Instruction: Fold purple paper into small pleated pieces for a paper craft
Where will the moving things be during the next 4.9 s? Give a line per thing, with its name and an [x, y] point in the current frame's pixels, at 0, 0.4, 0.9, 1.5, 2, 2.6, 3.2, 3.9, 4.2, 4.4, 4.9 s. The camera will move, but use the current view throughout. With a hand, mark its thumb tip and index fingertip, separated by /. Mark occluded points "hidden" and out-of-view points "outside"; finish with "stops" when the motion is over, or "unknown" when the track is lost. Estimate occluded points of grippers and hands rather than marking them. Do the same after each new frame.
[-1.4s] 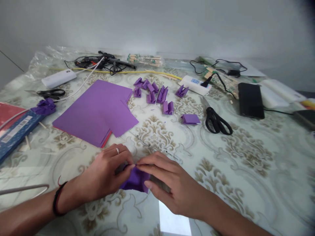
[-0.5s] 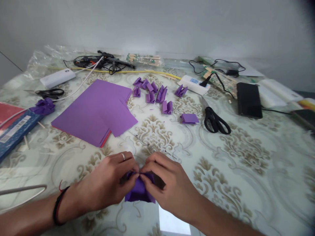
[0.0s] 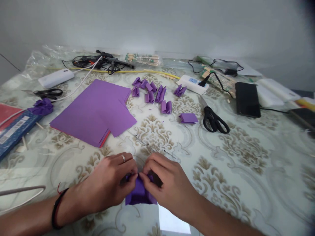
small folded purple paper: [140, 190] [140, 192] [140, 193] [136, 177] [136, 175] [137, 175] stops
left hand: [132, 171]/[134, 179] [131, 171]/[128, 181] [132, 172]/[127, 182] [129, 160]/[121, 171] [129, 159]/[129, 166] [126, 169]/[123, 177] [126, 168]/[138, 157] [125, 166]/[132, 175] [127, 169]/[130, 177] [129, 170]/[129, 177] [129, 168]/[132, 174]
right hand: [145, 171]/[145, 179] [146, 174]/[147, 180] [146, 174]/[149, 181] [145, 174]/[141, 167] [144, 191]/[135, 164] [150, 170]/[141, 155] [148, 172]/[138, 161] [150, 173]/[145, 178] [145, 175]/[145, 177] [145, 174]/[148, 179] [146, 172]/[150, 177]

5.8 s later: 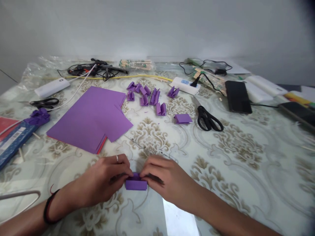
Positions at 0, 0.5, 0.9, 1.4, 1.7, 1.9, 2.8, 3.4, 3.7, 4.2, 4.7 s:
small folded purple paper: [136, 182] [137, 184] [138, 183] [137, 185] [137, 186] [137, 186] [136, 186] [137, 187] [137, 188] [136, 187] [135, 188]
left hand: [125, 174]/[135, 181] [130, 181]/[130, 190] [129, 184]/[131, 194] [132, 188]/[131, 199] [133, 190]/[133, 194] [132, 190]/[130, 196] [130, 187]/[125, 198] [121, 204]/[136, 192] [117, 205]/[140, 191] [118, 212]/[135, 199] [113, 210]/[135, 197]
right hand: [142, 176]/[140, 179] [149, 185]/[139, 186] [143, 182]/[144, 189] [140, 192]/[145, 192] [140, 189]/[145, 192] [140, 190]/[146, 192] [145, 188]/[146, 192] [149, 196]/[140, 189] [153, 205]/[139, 190] [153, 202]/[140, 189] [149, 205]/[136, 188]

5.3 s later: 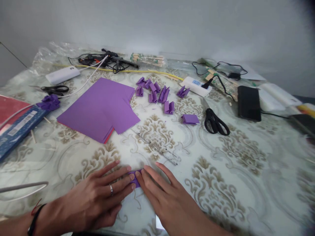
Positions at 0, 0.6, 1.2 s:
left hand: [115, 196]/[137, 186] [114, 198]/[136, 183] [108, 196]/[133, 188]
right hand: [144, 197]/[138, 179] [155, 186]/[140, 178] [159, 186]/[143, 182]

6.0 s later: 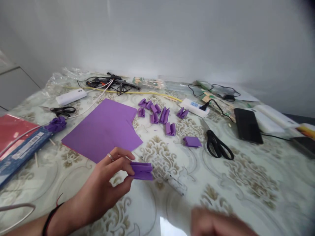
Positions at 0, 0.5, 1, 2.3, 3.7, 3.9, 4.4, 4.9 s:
small folded purple paper: [142, 171] [139, 152] [140, 155] [141, 161] [139, 160] [136, 162] [137, 159] [138, 165]
left hand: [126, 173]/[128, 179] [130, 146]/[133, 145] [140, 154]/[136, 167] [141, 158]/[135, 172] [142, 162]/[136, 169] [142, 162]/[134, 170] [141, 160]/[134, 168] [141, 166]/[136, 173]

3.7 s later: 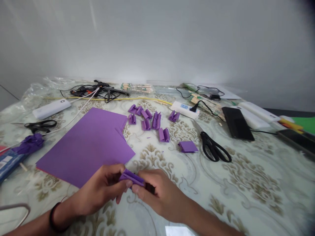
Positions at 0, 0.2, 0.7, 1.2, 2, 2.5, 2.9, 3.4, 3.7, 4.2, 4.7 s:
small folded purple paper: [132, 179] [129, 183] [130, 178] [131, 186] [132, 177] [134, 179] [133, 178] [134, 176] [135, 178] [133, 177] [135, 170]
right hand: [131, 186]/[144, 197] [133, 182]/[143, 200] [129, 186]/[137, 205] [133, 187]/[145, 194] [132, 183]/[142, 191] [133, 186]/[139, 197] [132, 185]/[141, 198] [132, 182]/[139, 196] [131, 183]/[141, 199] [129, 187]/[138, 202] [134, 177]/[142, 197]

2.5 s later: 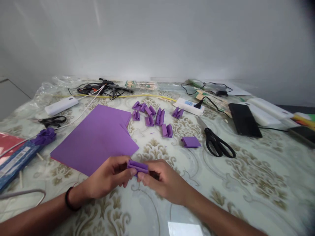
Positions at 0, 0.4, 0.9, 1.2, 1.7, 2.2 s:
small folded purple paper: [138, 168] [137, 168] [138, 167] [138, 168] [137, 167] [139, 161]
left hand: [138, 170]/[135, 178] [138, 171]/[136, 177] [137, 167]/[135, 177] [136, 167]/[129, 180] [138, 168]/[134, 178] unknown
right hand: [137, 175]/[142, 185] [136, 174]/[145, 186] [136, 171]/[143, 185] [136, 172]/[144, 187] [134, 175]/[142, 190] [138, 167]/[146, 186]

